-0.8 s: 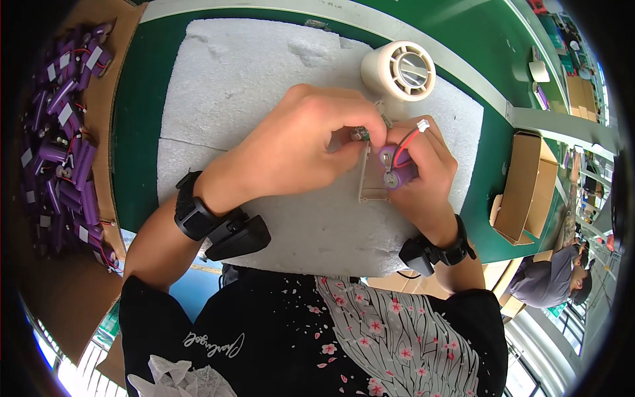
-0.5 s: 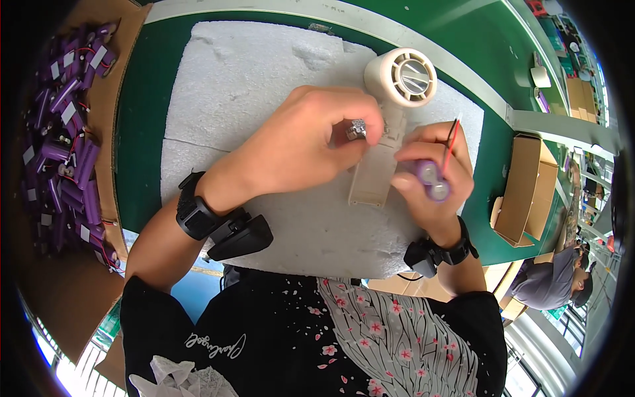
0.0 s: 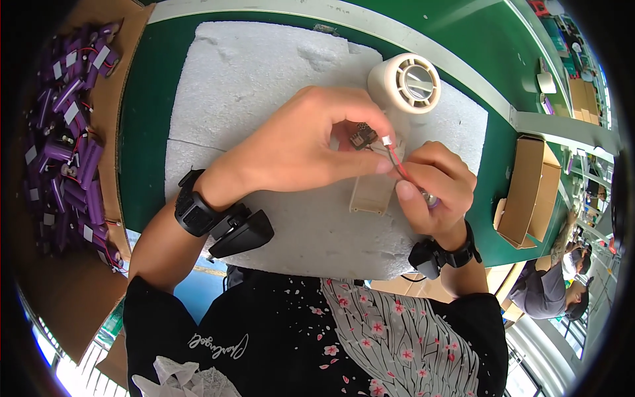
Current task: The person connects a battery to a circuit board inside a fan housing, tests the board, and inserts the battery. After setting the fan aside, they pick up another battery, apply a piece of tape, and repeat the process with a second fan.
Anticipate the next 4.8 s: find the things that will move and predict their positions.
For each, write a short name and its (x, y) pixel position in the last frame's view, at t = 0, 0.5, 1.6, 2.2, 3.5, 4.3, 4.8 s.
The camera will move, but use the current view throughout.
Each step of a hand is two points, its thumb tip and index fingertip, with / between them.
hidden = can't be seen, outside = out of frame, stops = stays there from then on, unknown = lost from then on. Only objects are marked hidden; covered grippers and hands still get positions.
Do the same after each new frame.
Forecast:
purple battery pack with wires: (429, 197) (431, 177) (429, 180) (426, 179) (425, 177) (425, 170) (426, 169)
small green circuit board: (362, 136) hidden (362, 128) (367, 121) (388, 134) (395, 136) (397, 137)
left hand: (376, 166)/(383, 150) (381, 140)/(373, 142) (362, 154)/(389, 128) (357, 150)/(388, 121) (359, 145)/(397, 124) (366, 142)/(391, 128) (364, 138)/(392, 130)
right hand: (392, 181)/(401, 170) (395, 146)/(399, 134) (394, 153)/(395, 139) (389, 154)/(391, 143) (387, 155)/(399, 141) (388, 147)/(405, 121) (388, 149)/(402, 119)

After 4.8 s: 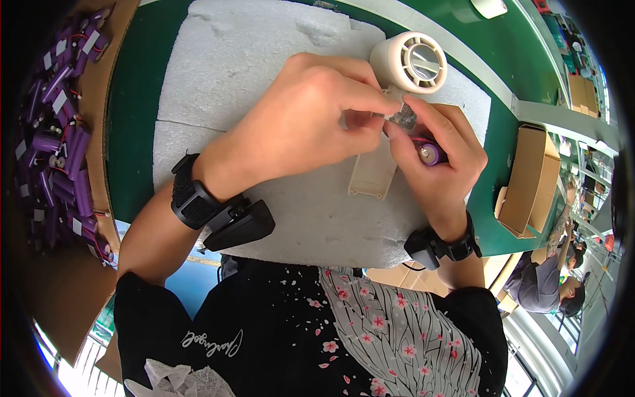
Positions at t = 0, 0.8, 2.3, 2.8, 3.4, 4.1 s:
white handheld fan housing: (396, 92) (396, 92) (395, 92) (393, 97) (396, 97) (373, 66)
purple battery pack with wires: (431, 152) (434, 150) (433, 149) (434, 151) (433, 153) (421, 161)
small green circuit board: (401, 117) (400, 112) (395, 116) (397, 113) (386, 99) (372, 83)
left hand: (366, 117)/(397, 109) (374, 128)/(398, 105) (374, 130)/(398, 100) (368, 120)/(395, 99) (372, 117)/(403, 121) (349, 95)/(383, 79)
right hand: (391, 130)/(406, 98) (395, 124)/(408, 102) (400, 126)/(410, 106) (398, 126)/(408, 106) (394, 140)/(409, 136) (436, 194)/(404, 101)

